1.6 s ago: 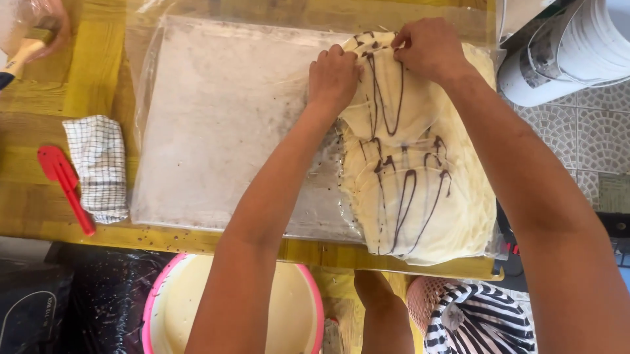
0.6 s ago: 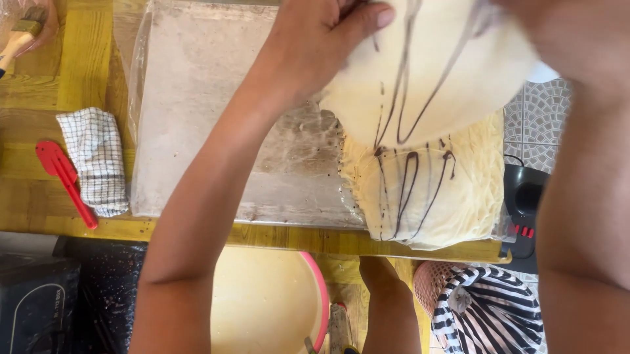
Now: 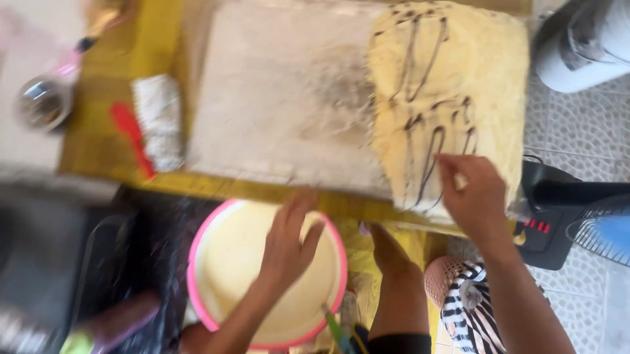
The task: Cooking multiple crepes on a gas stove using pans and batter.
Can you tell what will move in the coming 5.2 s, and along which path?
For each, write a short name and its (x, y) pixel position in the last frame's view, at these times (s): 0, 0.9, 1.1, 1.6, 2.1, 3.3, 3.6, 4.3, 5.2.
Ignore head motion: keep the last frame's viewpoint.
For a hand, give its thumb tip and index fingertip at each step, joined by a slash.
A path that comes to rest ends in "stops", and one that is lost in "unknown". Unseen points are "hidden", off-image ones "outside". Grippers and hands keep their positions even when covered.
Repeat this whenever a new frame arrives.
black frying pan with wrapped handle: hidden (28, 341) outside (114, 310) (242, 243) (219, 230) (265, 244) (272, 249) (250, 255)
ladle with green handle: (335, 327) (335, 327) (335, 327) (334, 264) (330, 272) outside (263, 330) (286, 306) (319, 287)
left hand: (322, 224)/(314, 200) outside outside outside (230, 353)/outside (248, 342)/(263, 344) (241, 337)/(258, 345) outside outside
right hand: (440, 167)/(437, 163) outside/(211, 345) (271, 311)/(282, 284) (360, 249)/(366, 242) (399, 262)/(398, 250) (358, 344)/(329, 331) (350, 319)/(334, 290) (372, 313)/(364, 286) (359, 287)/(357, 271)

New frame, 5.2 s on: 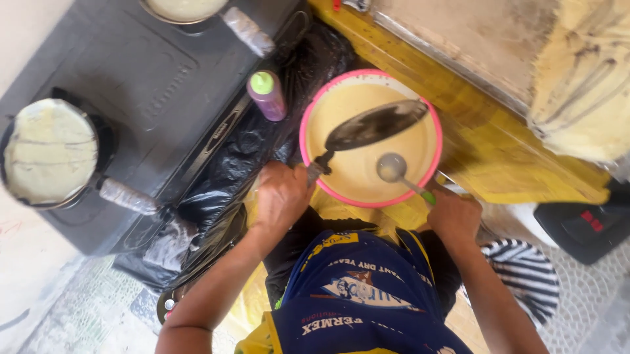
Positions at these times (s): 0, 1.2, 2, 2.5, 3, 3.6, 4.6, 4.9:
black frying pan with wrapped handle: (377, 125) (336, 77) (37, 154) (63, 164) stops
black frying pan with wrapped handle: (50, 153) outside (271, 58) outside outside (233, 98) (364, 161) (370, 157)
ladle with green handle: (408, 183) hidden (423, 209) stops
purple squeeze bottle with green cap: (267, 95) (267, 95) (267, 95) (267, 95) (267, 95) hidden (428, 150) (458, 157)
crepe with chocolate lines: (50, 151) outside (259, 59) outside outside outside hidden hidden
left hand: (318, 177)/(295, 175) (273, 175)/(280, 180) (101, 185)/(124, 188) (243, 229)/(280, 240) (276, 226)/(294, 236) (343, 211)/(329, 196) (357, 230)/(351, 231) (364, 227)/(361, 228)
right hand: (437, 204)/(434, 197) (79, 184)/(95, 195) (391, 150)/(360, 138) (608, 154)/(614, 145) outside (338, 183)/(316, 205) (404, 166)/(429, 142) (438, 164)/(463, 151)

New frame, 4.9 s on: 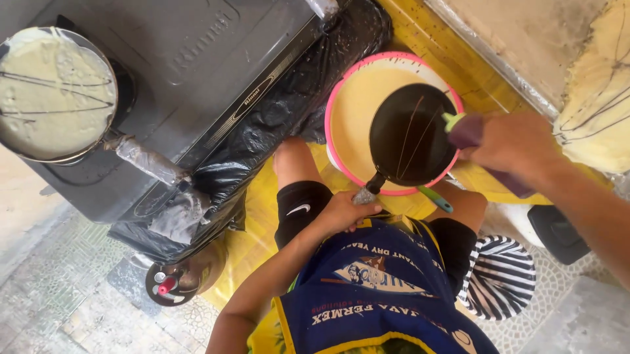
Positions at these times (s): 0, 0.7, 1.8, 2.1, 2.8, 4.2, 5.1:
black frying pan with wrapped handle: (415, 135) (44, 78) (380, 112) (389, 110) (380, 99) (444, 125) (421, 126)
ladle with green handle: (433, 198) hidden (466, 154) (453, 158) (461, 107) (495, 122) (464, 120)
purple squeeze bottle with green cap: (486, 149) (275, 102) (263, 102) stops
left hand: (377, 207)/(371, 209) (230, 207)/(222, 204) (334, 174)/(320, 180) (344, 156)/(332, 169) (334, 159)/(341, 178) (382, 191)/(377, 202) (358, 178)/(348, 189)
right hand: (463, 154)/(488, 145) (266, 125)/(279, 83) (513, 181)/(513, 179) (508, 201)/(505, 178) (511, 170)/(517, 138) (528, 190)/(544, 160) (486, 180)/(500, 160)

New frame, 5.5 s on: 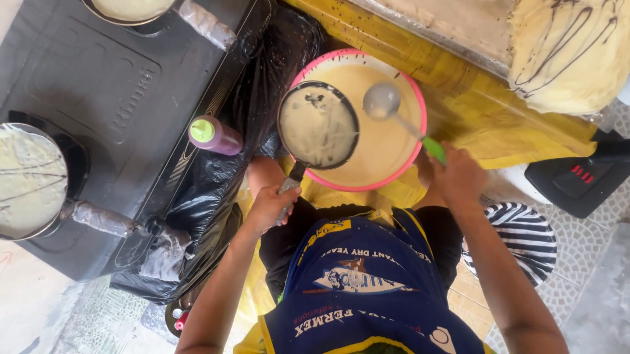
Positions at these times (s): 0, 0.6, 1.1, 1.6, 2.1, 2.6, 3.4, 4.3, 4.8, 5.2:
black frying pan with wrapped handle: (318, 125) (339, 129) (360, 118) (367, 116) (326, 101) (346, 101) (332, 116) outside outside outside
black frying pan with wrapped handle: (130, 7) (130, 7) (130, 7) (130, 7) (130, 7) (130, 7) (130, 7) outside (574, 20) outside
ladle with green handle: (408, 126) (411, 112) (404, 97) (408, 100) (410, 145) (394, 169) (411, 191) stops
crepe with chocolate lines: (130, 7) (130, 7) (130, 7) (130, 7) (130, 7) (130, 7) (130, 7) outside (588, 12) outside
left hand: (297, 190)/(291, 201) (312, 191)/(306, 202) (327, 184)/(324, 196) (328, 185)/(326, 197) (296, 174)/(277, 179) (295, 165)/(273, 174) (304, 177)/(295, 184) (171, 35)/(195, 45) (233, 88)/(279, 107) (323, 185)/(340, 205)
right hand: (434, 161)/(443, 146) (445, 165)/(449, 138) (447, 153)/(445, 130) (442, 155)/(449, 133) (434, 178)/(441, 164) (415, 193)/(407, 174) (304, 81)/(301, 42) (461, 76)/(422, 64) (574, 136)/(547, 137) (616, 88)/outside

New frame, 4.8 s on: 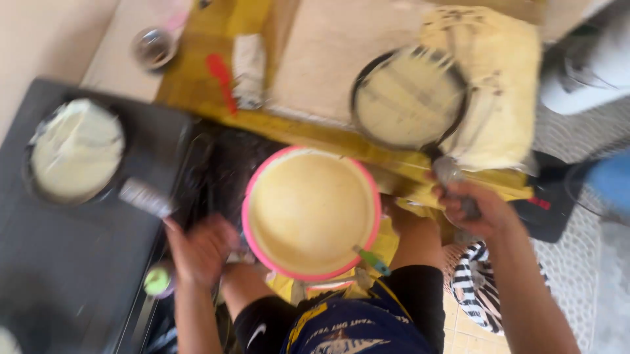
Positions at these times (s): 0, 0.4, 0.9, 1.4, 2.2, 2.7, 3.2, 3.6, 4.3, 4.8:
black frying pan with wrapped handle: (409, 98) (447, 50) (322, 77) (63, 338) (301, 222) (276, 218) outside (186, 231) (268, 207) (261, 201)
ladle with green handle: (371, 260) (371, 260) (371, 260) (371, 260) (371, 260) (371, 260) (371, 260) (352, 239) (350, 216) (293, 234)
purple squeeze bottle with green cap: (160, 280) (160, 280) (160, 280) (160, 280) (327, 213) (357, 218) (163, 261) stops
crepe with chocolate lines: (408, 98) (427, 81) (451, 58) hidden hidden hidden hidden hidden hidden hidden
left hand: (160, 220)/(211, 218) (275, 273)/(298, 285) (332, 251)/(319, 221) outside (303, 301)/(300, 304) (281, 301)/(286, 299) outside (222, 335)/(220, 340) (253, 274)/(236, 283) (250, 259)/(254, 271)
right hand: (451, 180)/(434, 184) (482, 119)/(491, 92) (378, 181)/(369, 198) (181, 285)/(181, 227) (321, 228)/(328, 190) (336, 229)/(352, 196) (164, 285)/(153, 249) (339, 230)/(344, 224) (413, 213)/(416, 207) (374, 226)/(362, 208)

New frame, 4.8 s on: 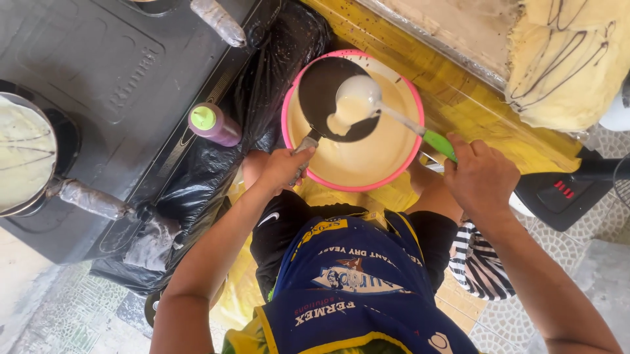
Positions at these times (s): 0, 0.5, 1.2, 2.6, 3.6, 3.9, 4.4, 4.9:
black frying pan with wrapped handle: (14, 153) (14, 153) (14, 153) (14, 153) (14, 153) (14, 153) (14, 153) outside
black frying pan with wrapped handle: (338, 99) (337, 97) (376, 122) (364, 106) (365, 112) (369, 130) (354, 113) (317, 55)
ladle with green handle: (402, 119) (402, 102) (407, 120) (427, 116) (398, 169) (388, 181) (397, 184) hidden
left hand: (310, 150)/(306, 165) (324, 178)/(326, 180) (342, 169)/(330, 182) (325, 175)/(317, 184) (304, 157)/(283, 160) (293, 168)/(283, 167) (322, 179)/(310, 176) (276, 141)/(268, 144)
right hand: (455, 156)/(454, 133) (470, 150)/(465, 123) (452, 168)/(456, 147) (461, 165)/(473, 145) (428, 189)/(422, 179) (405, 195)/(400, 181) (343, 196)/(344, 186) (50, 185)/(68, 194)

